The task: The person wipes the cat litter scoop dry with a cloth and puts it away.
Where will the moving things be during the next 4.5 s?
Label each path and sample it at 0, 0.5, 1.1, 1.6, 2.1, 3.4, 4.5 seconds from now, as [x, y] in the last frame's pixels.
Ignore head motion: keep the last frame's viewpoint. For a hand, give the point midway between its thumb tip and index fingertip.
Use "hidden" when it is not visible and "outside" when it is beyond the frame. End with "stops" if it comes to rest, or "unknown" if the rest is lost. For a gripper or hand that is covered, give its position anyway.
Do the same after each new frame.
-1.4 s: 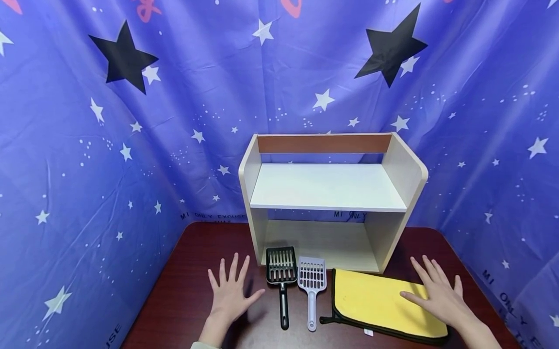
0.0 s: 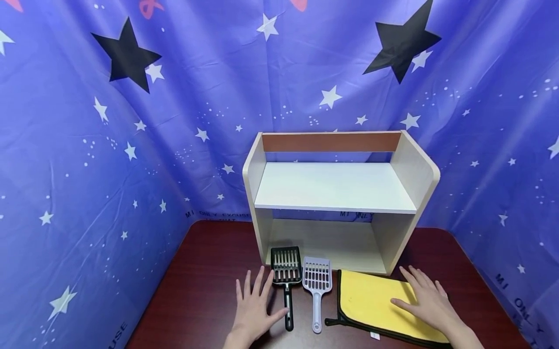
left hand: [285, 293] [296, 301] [313, 312] [321, 318] [329, 322] [321, 309] [323, 314]
right hand: [403, 287] [394, 289] [390, 289] [393, 285] [393, 286] [399, 296] [401, 300]

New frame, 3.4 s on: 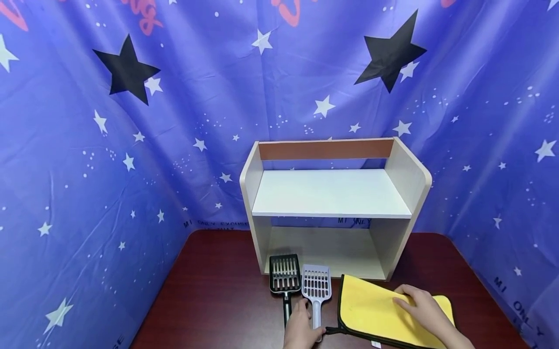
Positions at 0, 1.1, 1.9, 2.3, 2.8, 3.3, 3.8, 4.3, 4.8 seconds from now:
light purple litter scoop: [316, 293] [317, 294] [319, 294] [319, 295] [319, 288] [320, 287] [321, 283] [325, 287] [328, 292]
yellow cloth with black trim: [391, 313] [383, 313] [384, 310] [381, 311] [374, 310] [373, 312] [368, 308] [362, 305] [358, 304]
left hand: [321, 317] [322, 322] [315, 319] [313, 317] [310, 311] [306, 307] [305, 306] [307, 305] [310, 306]
right hand: [398, 302] [400, 304] [401, 295] [398, 291] [388, 292] [379, 297] [370, 294] [361, 289] [356, 284]

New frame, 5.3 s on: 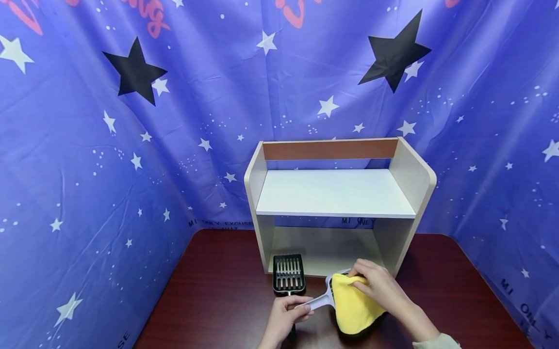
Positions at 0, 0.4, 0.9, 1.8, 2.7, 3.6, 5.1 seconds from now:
yellow cloth with black trim: [355, 303] [353, 304] [350, 304] [348, 301] [353, 293] [345, 300] [352, 295]
right hand: [354, 284] [354, 283] [352, 282] [356, 278] [362, 275] [347, 280] [364, 274]

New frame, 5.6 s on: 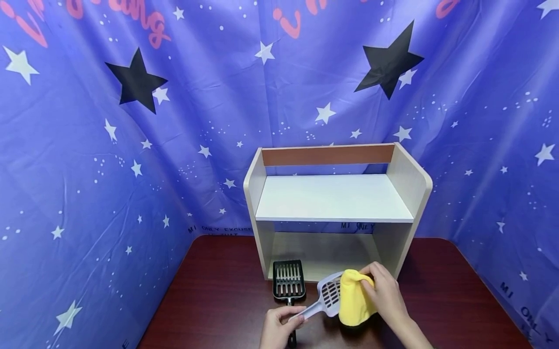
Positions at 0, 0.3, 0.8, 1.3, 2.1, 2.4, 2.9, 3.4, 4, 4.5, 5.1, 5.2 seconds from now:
light purple litter scoop: [328, 299] [326, 298] [326, 302] [326, 302] [327, 301] [325, 299] [316, 292] [316, 294] [320, 301] [324, 304] [318, 304] [317, 304]
yellow cloth with black trim: [356, 298] [351, 304] [345, 307] [345, 307] [350, 305] [351, 304] [357, 296] [364, 290] [362, 289] [353, 285] [336, 288] [336, 288]
left hand: [309, 316] [309, 314] [314, 313] [315, 316] [312, 318] [307, 317] [292, 309] [288, 308] [292, 310] [296, 310] [290, 307] [290, 306]
right hand: [366, 279] [358, 286] [348, 288] [351, 285] [359, 285] [363, 285] [372, 281] [376, 277] [371, 275] [360, 276] [338, 294] [337, 296]

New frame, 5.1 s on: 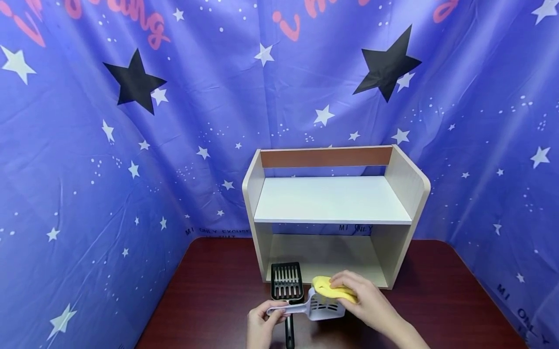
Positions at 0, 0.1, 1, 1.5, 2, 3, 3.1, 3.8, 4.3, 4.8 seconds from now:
light purple litter scoop: [317, 306] [316, 306] [314, 305] [313, 303] [321, 308] [331, 317] [331, 317] [327, 314] [322, 308] [318, 305]
yellow cloth with black trim: [335, 290] [335, 290] [343, 295] [353, 305] [361, 308] [351, 301] [351, 301] [362, 312] [365, 314] [369, 316]
right hand: [337, 296] [336, 298] [346, 297] [355, 295] [363, 291] [346, 295] [346, 297] [353, 298] [360, 297] [368, 299]

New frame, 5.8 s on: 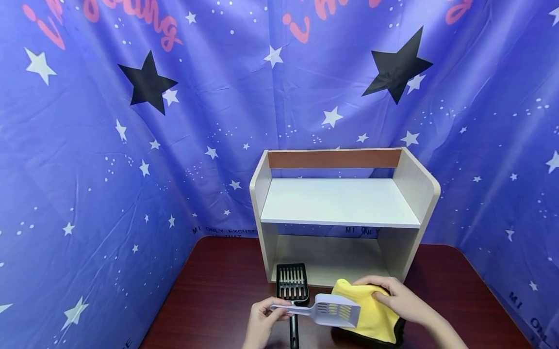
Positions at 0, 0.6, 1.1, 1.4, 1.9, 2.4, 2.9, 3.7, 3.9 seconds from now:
light purple litter scoop: [326, 311] [331, 313] [325, 310] [322, 308] [323, 307] [313, 273] [324, 272] [321, 276] [321, 276]
yellow cloth with black trim: [369, 312] [365, 309] [366, 315] [370, 317] [378, 320] [371, 308] [359, 291] [349, 300] [347, 303]
left hand: [293, 309] [296, 311] [292, 308] [290, 307] [291, 306] [285, 291] [311, 302] [321, 310] [321, 310]
right hand: [367, 292] [353, 295] [361, 299] [370, 301] [379, 304] [382, 292] [370, 277] [354, 287] [354, 291]

